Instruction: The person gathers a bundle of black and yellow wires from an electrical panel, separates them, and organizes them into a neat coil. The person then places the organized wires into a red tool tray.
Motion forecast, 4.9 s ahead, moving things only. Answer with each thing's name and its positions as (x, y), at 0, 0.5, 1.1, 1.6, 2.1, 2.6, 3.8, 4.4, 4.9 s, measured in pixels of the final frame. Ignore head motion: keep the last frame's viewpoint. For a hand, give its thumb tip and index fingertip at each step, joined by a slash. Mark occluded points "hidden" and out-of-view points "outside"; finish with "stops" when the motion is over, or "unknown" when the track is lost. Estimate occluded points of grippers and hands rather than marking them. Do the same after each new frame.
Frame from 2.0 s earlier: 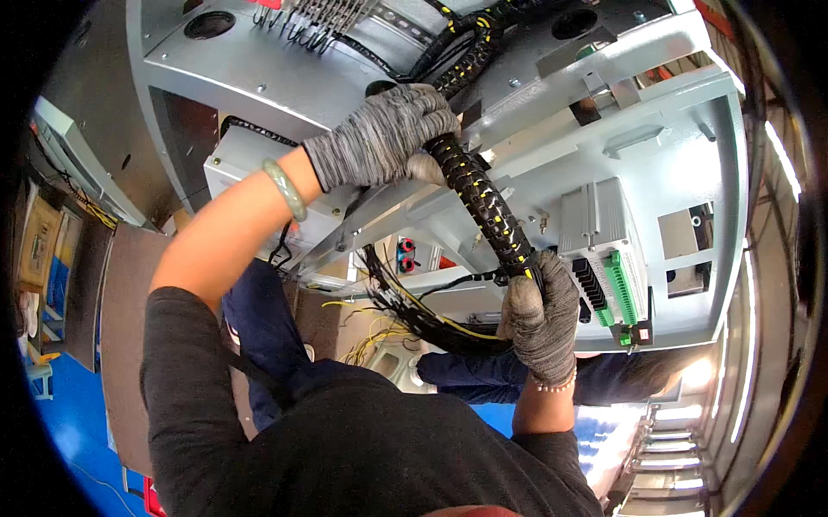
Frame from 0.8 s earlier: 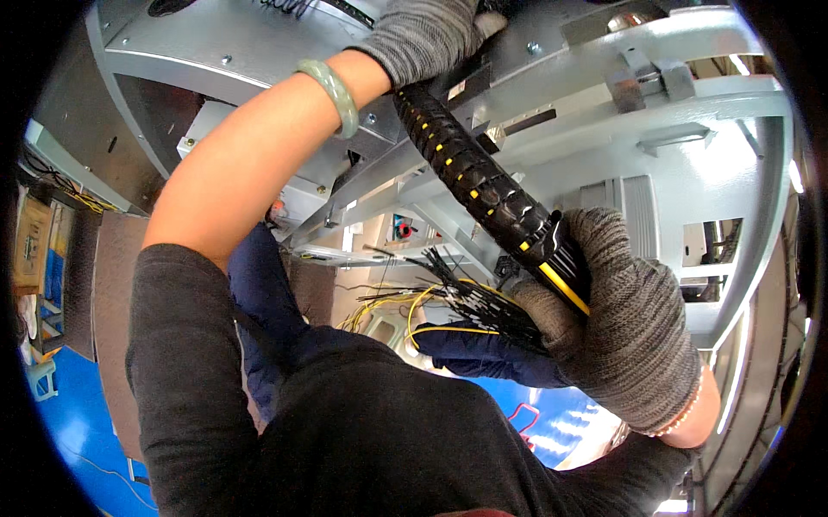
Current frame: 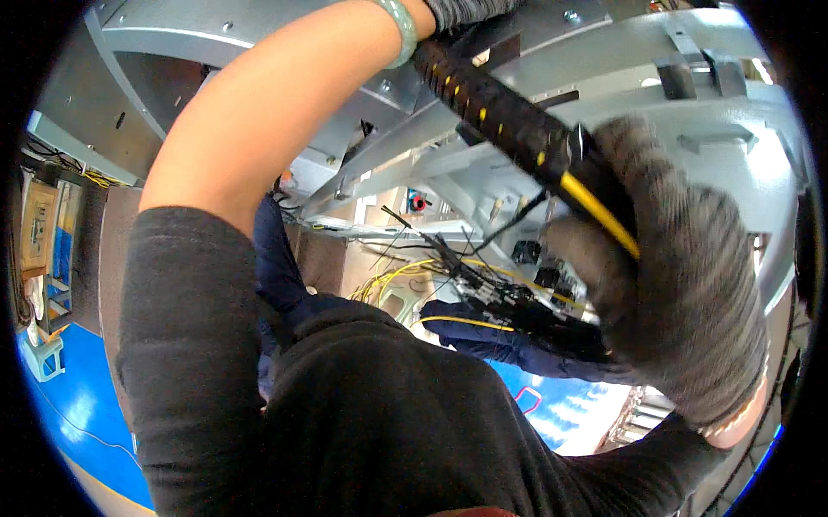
bundle of black and yellow wires: (589, 187) (635, 175) (618, 138) (580, 210) (549, 222) (563, 204) (546, 197) (571, 205) (571, 198)
left hand: outside (529, 152)/(540, 87) (527, 132)/(540, 44) (519, 156)/(553, 79) (523, 165)/(528, 69) (510, 145)/(483, 61) (504, 180)/(565, 162) (531, 185)/(592, 164) (542, 190)/(579, 159)
right hand: (586, 237)/(621, 159) (614, 216)/(634, 151) (607, 174)/(623, 114) (559, 263)/(583, 190) (535, 251)/(533, 211) (564, 221)/(545, 194) (505, 205)/(518, 180) (541, 210)/(533, 212) (535, 198)/(530, 210)

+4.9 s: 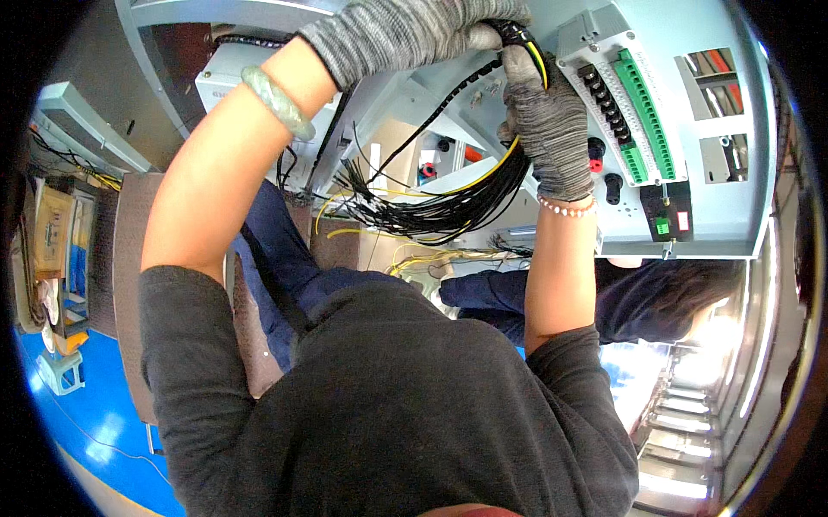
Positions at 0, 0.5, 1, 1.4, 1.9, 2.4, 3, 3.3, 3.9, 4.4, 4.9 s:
bundle of black and yellow wires: (529, 49) (521, 50) (518, 69) (521, 73) (525, 60) (526, 61) (536, 105) (559, 116) (620, 9) (608, 15) (611, 1)
left hand: (496, 37)/(518, 9) (485, 27)/(503, 4) (474, 57)/(512, 25) (476, 49)/(500, 18) (483, 43)/(511, 10) (485, 44)/(516, 17) (499, 59)/(515, 22) (495, 59)/(503, 20) (504, 33)/(504, 1) outside (501, 18)/outside
right hand: (498, 54)/(507, 86) (488, 51)/(501, 65) (487, 64)/(497, 66) (504, 83)/(505, 77) (512, 77)/(516, 70) (512, 75)/(520, 65) (499, 164)/(520, 146) (539, 196)/(572, 140) (681, 58)/outside (673, 45)/outside (669, 39)/outside

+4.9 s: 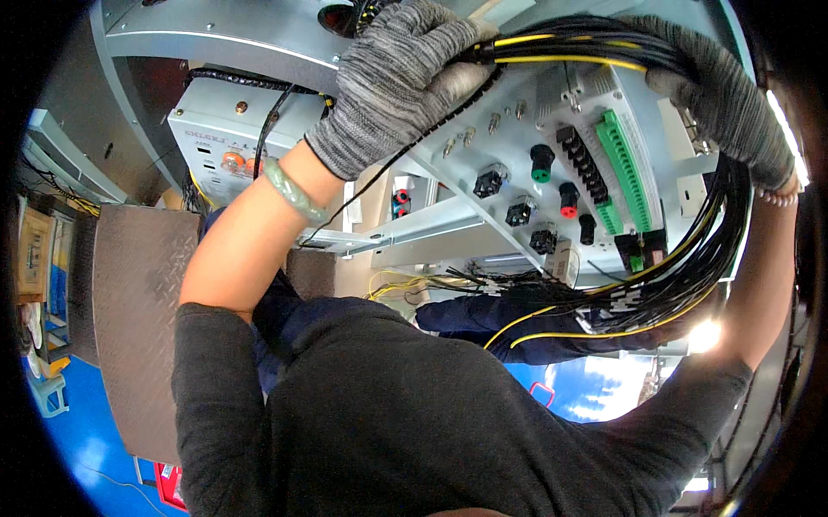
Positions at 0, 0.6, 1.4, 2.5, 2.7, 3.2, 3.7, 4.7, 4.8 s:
bundle of black and yellow wires: (595, 43) (574, 30) (582, 40) (565, 29) (558, 38) (580, 34) (583, 31) (587, 32) (596, 29)
left hand: (475, 68)/(490, 21) (466, 45)/(459, 28) (435, 37)/outside (476, 97)/(479, 59) (467, 94)/(452, 30) (456, 86)/(425, 6) (490, 80)/(488, 37) (493, 66)/(475, 29) (504, 77)/(491, 34)
right hand: (653, 80)/(629, 34) (655, 73)/(632, 24) (644, 75)/(631, 26) (622, 49)/outside (643, 51)/outside (648, 51)/outside (646, 17)/outside (628, 44)/(627, 9) (644, 51)/(638, 16)

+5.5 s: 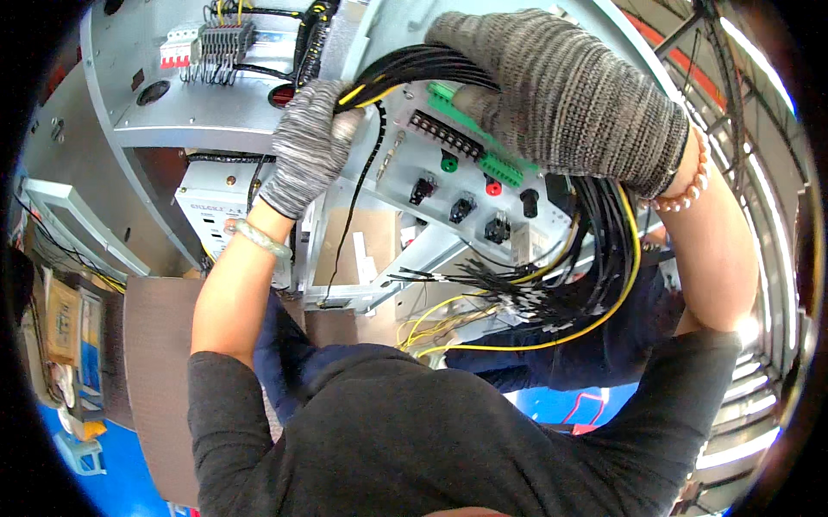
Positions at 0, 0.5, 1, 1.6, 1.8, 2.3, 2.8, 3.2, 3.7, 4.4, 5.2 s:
bundle of black and yellow wires: (427, 65) (398, 147) (401, 165) (416, 191) (413, 192) (426, 192) (394, 199) (389, 191) (390, 185) (421, 208) (452, 213)
left hand: (357, 112)/(344, 89) (339, 126)/(331, 103) (352, 136)/(341, 107) (352, 145)/(343, 115) (352, 146)/(348, 116) (356, 151)/(351, 119) (340, 136)/(337, 108) (328, 115)/(324, 97) (333, 118)/(329, 98) (352, 130)/(354, 108) (355, 146)/(361, 126)
right hand: (461, 96)/(475, 79) (437, 204)/(450, 116) (431, 237)/(448, 156) (454, 429)/(444, 379) (469, 433)/(459, 386) (491, 386)/(484, 344) (425, 330)/(435, 308) (388, 314)/(402, 299) (387, 299)/(409, 274) (435, 321)/(437, 308) (473, 324)/(467, 322)

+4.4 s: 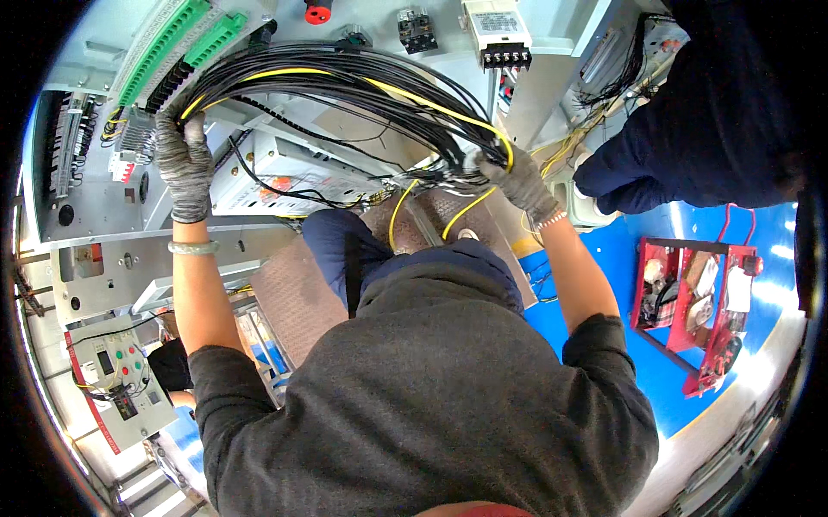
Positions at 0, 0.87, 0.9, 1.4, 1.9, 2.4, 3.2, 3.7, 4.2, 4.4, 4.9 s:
bundle of black and yellow wires: (336, 78) (360, 59) (358, 56) (348, 60) (367, 62) (323, 132) (192, 248) (207, 247) (177, 244) (187, 250) (184, 254)
left hand: (196, 112)/(188, 95) (215, 111)/(203, 97) (216, 110)/(204, 96) (227, 111)/(206, 95) (397, 188)/(403, 145) (390, 136)/(442, 136) (218, 342)/(272, 353) (250, 289)/(287, 260) (145, 311)/(180, 319) (151, 313)/(192, 320) (175, 293)/(220, 301)
right hand: (476, 167)/(478, 150) (510, 157)/(509, 154) (508, 158)/(509, 154) (507, 170)/(515, 159) (516, 158)/(521, 161) (480, 231)/(488, 203) (338, 240)/(316, 196) (350, 193)/(354, 192) (418, 196)/(395, 199) (421, 232)/(406, 226) (355, 295)/(336, 276)

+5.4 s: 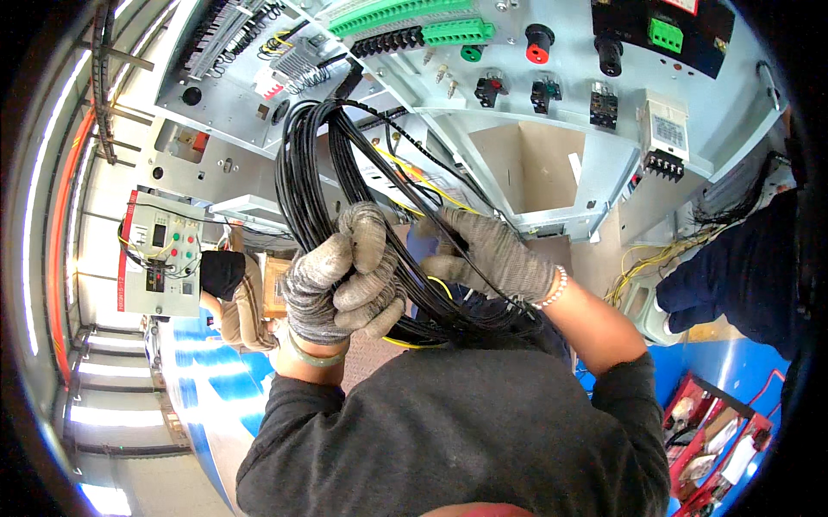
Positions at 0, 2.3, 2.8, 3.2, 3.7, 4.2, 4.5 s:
bundle of black and yellow wires: (323, 194) (425, 248) (461, 259) (460, 263) (446, 261) (509, 269) (490, 269)
left hand: (330, 239)/(360, 266) (335, 161)/(355, 201) (363, 134)/(378, 185) (376, 139)/(391, 190) (398, 143)/(407, 201) (395, 146)/(408, 197) (394, 153)/(406, 208)
right hand: (430, 265)/(433, 222) (592, 358)/(592, 352) (564, 315)/(569, 287) (577, 301)/(574, 282) (543, 289)/(536, 275) (646, 352)/(664, 335) (589, 352)/(592, 341)

